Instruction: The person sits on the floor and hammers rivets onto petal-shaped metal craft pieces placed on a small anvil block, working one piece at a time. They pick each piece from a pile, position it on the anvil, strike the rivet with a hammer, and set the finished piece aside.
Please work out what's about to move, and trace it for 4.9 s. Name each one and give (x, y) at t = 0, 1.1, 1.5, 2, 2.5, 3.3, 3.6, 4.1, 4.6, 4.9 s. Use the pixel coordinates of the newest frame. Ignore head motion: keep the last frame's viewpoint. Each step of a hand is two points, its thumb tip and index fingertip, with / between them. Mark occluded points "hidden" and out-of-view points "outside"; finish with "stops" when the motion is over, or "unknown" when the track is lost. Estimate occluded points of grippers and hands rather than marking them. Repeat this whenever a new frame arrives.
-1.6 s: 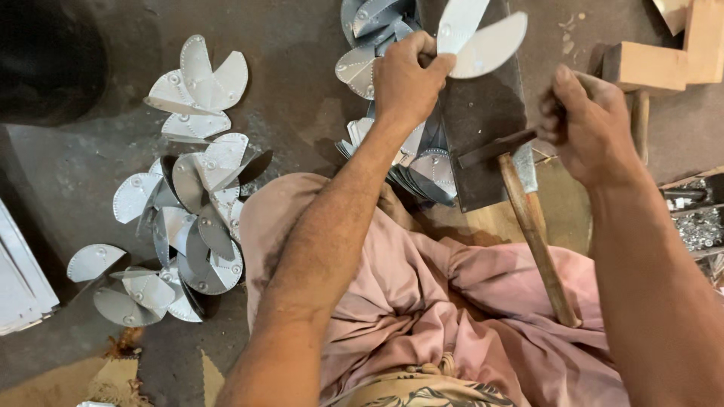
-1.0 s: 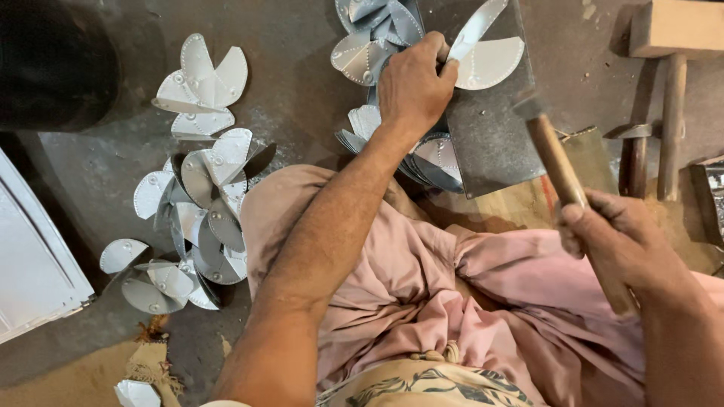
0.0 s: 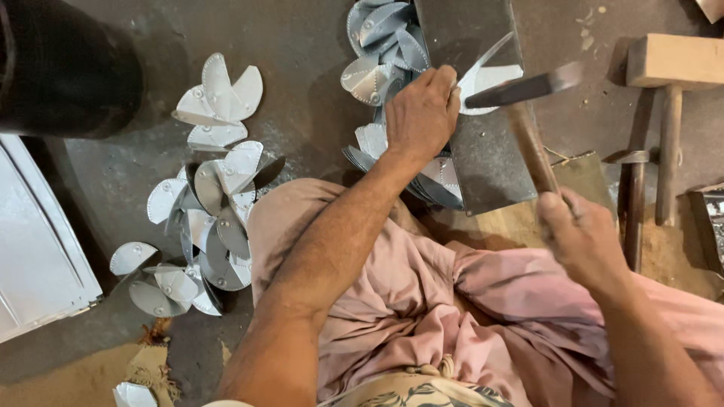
metal hammer with light wooden handle: (534, 153) (538, 249) (538, 249) (538, 249) (538, 249) (554, 156) (528, 145) (535, 156) (535, 149) (542, 212)
silver petal-shaped metal piece: (484, 79) (463, 56) (445, 41) (452, 46) (455, 77) (466, 94) (468, 94) (470, 94) (470, 91) (474, 78)
left hand: (457, 89)/(448, 83) (452, 57)/(437, 12) (433, 39)/(419, 17) (441, 41)/(421, 12) (448, 73)/(435, 46) (453, 84)/(453, 70) (452, 81)/(457, 70) (450, 87)/(460, 71) (451, 81)/(459, 68) (456, 67)/(455, 28)
right hand: (545, 194)/(546, 227) (584, 190)/(587, 190) (485, 132)/(499, 127) (491, 118)/(493, 111) (577, 124)/(556, 128) (563, 189)/(574, 204) (530, 180)/(549, 185) (539, 182)/(540, 211) (535, 177)/(555, 176) (572, 217)/(560, 239)

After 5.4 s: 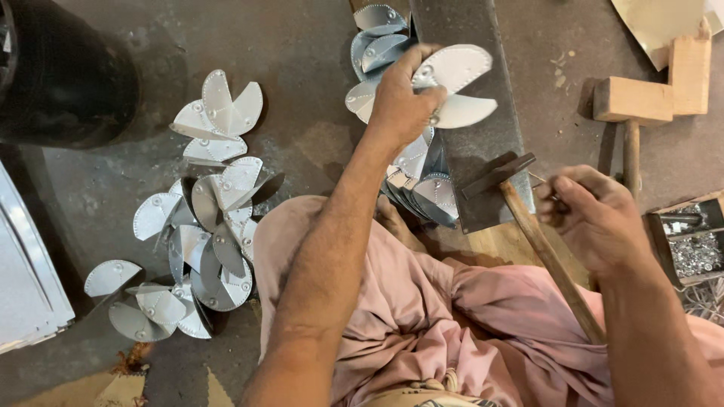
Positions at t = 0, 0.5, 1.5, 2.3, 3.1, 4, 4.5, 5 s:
metal hammer with light wooden handle: (536, 235) (536, 235) (543, 212) (511, 188) (517, 187) (535, 257) stops
silver petal-shaped metal piece: (455, 87) (431, 106) (439, 152) (440, 150) (439, 147) (234, 116) stops
silver petal-shaped metal piece: (362, 99) (362, 99) (362, 99) (362, 99) (362, 99) (346, 93) (441, 102) (430, 144)
left hand: (446, 84)/(440, 62) (423, 86)/(416, 78) (445, 138)/(428, 133) (443, 137)/(425, 127) (439, 135)/(421, 122) (335, 74)/(335, 68) (426, 93)/(429, 78) (433, 128)/(426, 122)
right hand: (564, 184)/(558, 180) (468, 147)/(466, 137) (544, 242)/(536, 247) (520, 224)/(533, 221) (521, 219)/(530, 231) (572, 211)/(560, 209) (477, 156)/(484, 157) (518, 151)/(527, 157)

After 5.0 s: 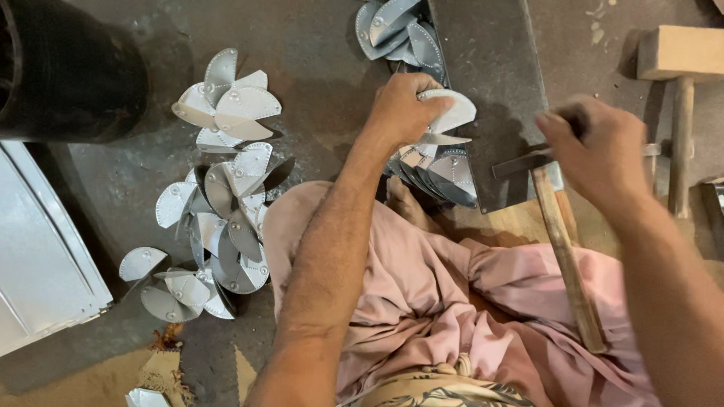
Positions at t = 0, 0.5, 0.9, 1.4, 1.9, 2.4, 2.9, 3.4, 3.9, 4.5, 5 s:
metal hammer with light wooden handle: (558, 232) (571, 209) (558, 177) (527, 169) (696, 225) (568, 227) (568, 227) (568, 227) (568, 227) (581, 172) (544, 155)
silver petal-shaped metal piece: (446, 116) (450, 129) (454, 129) (454, 128) (455, 121) (489, 72) (488, 19) (513, 21) (503, 61) (504, 83) (507, 85)
left hand: (446, 100)/(439, 93) (453, 114)/(441, 105) (456, 113)/(443, 105) (455, 113)/(445, 105) (455, 107)/(445, 101) (456, 77)/(467, 43) (465, 51)/(466, 49) (478, 47)/(475, 49) (473, 76)/(467, 70) (474, 89)/(464, 81) (471, 93)/(466, 84)
right hand: (543, 120)/(554, 126) (568, 236)/(577, 232) (558, 202)/(573, 200) (547, 205)/(561, 205) (581, 196)/(587, 212) (601, 220)/(600, 218) (562, 125)/(558, 130) (483, 108)/(500, 102) (597, 128)/(579, 119) (574, 207)/(565, 211) (556, 192)/(562, 194)

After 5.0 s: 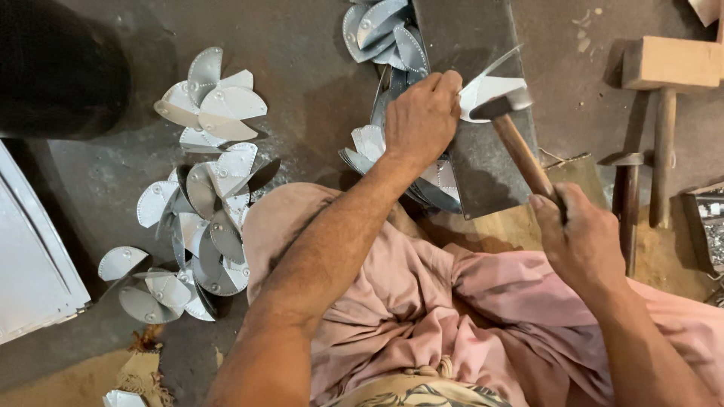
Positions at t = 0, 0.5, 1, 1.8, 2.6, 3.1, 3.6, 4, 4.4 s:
metal hammer with light wooden handle: (527, 162) (532, 162) (550, 244) (550, 244) (553, 218) (523, 160) (524, 160) (695, 225) (537, 184)
silver petal-shaped metal piece: (491, 90) (489, 92) (459, 36) (454, 48) (463, 102) (466, 109) (465, 109) (463, 100) (369, 73)
left hand: (456, 98)/(451, 89) (452, 99)/(450, 90) (438, 59)/(429, 24) (444, 41)/(430, 8) (460, 96)/(449, 75) (458, 94)/(460, 81) (457, 94)/(457, 86) (447, 85)/(450, 77) (346, 67)/(346, 44)
right hand: (538, 199)/(545, 201) (531, 212)/(543, 205) (617, 223)/(609, 203) (472, 113)/(486, 112) (550, 238)/(559, 239) (535, 201)/(548, 196) (536, 196)/(553, 196) (598, 197)/(593, 208) (541, 221)/(544, 236)

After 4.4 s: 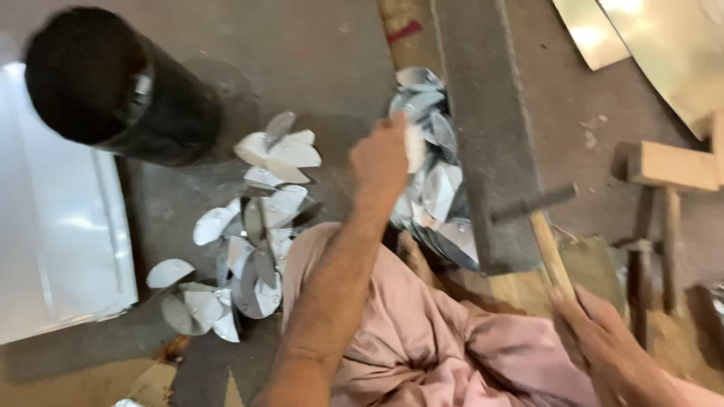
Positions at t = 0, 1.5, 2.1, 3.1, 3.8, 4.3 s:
metal hammer with light wooden handle: (552, 258) (541, 299) (541, 299) (566, 289) (556, 235) (583, 225)
silver petal-shaped metal piece: (412, 147) (317, 194) stops
silver petal-shaped metal piece: (419, 79) (506, 172) (485, 130) (489, 178) stops
left hand: (394, 141)/(396, 124) (492, 189)/(494, 155) (477, 126)/(472, 111) (485, 172)/(480, 154) (483, 174)/(485, 165) (484, 169)/(487, 159)
right hand: (556, 292)/(560, 308) (567, 277)/(569, 271) (524, 199)/(520, 199) (555, 301)/(554, 303) (557, 258)/(568, 247) (585, 271)/(596, 270)

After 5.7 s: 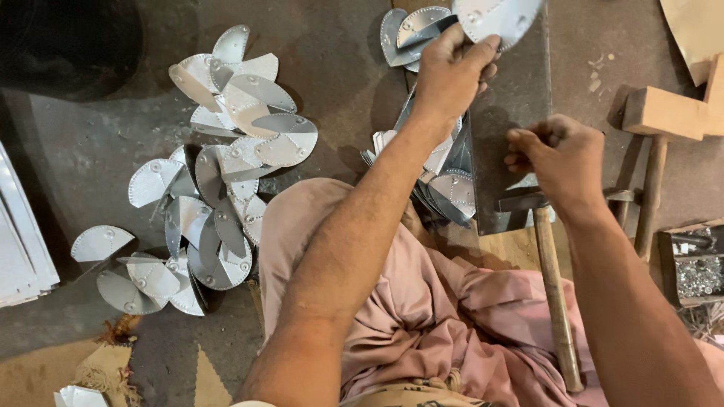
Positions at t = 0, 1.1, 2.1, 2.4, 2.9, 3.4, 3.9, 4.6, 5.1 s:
metal hammer with light wooden handle: (551, 266) (578, 254) outside (579, 215) (560, 252) (560, 252) (560, 252) (594, 206) (563, 195)
silver petal-shaped metal piece: (496, 18) (519, 108) (523, 115) (521, 114) (478, 37) (490, 88) (468, 135) (469, 142) (469, 141)
left hand: (495, 40)/(495, 40) (490, 107)/(482, 99) (490, 114)/(488, 109) (485, 114)/(488, 99) (455, 30)/(463, 17) (504, 65)/(482, 72) (476, 123)/(457, 112) (473, 133)/(448, 132) (472, 132)/(451, 125)
right hand: (515, 129)/(521, 137) (556, 263)/(547, 263) (597, 214)/(599, 205) (552, 235)/(554, 242) (603, 227)/(597, 217) (489, 146)/(502, 142) (566, 207)/(579, 208) (559, 231)/(568, 233) (538, 235)/(548, 235)

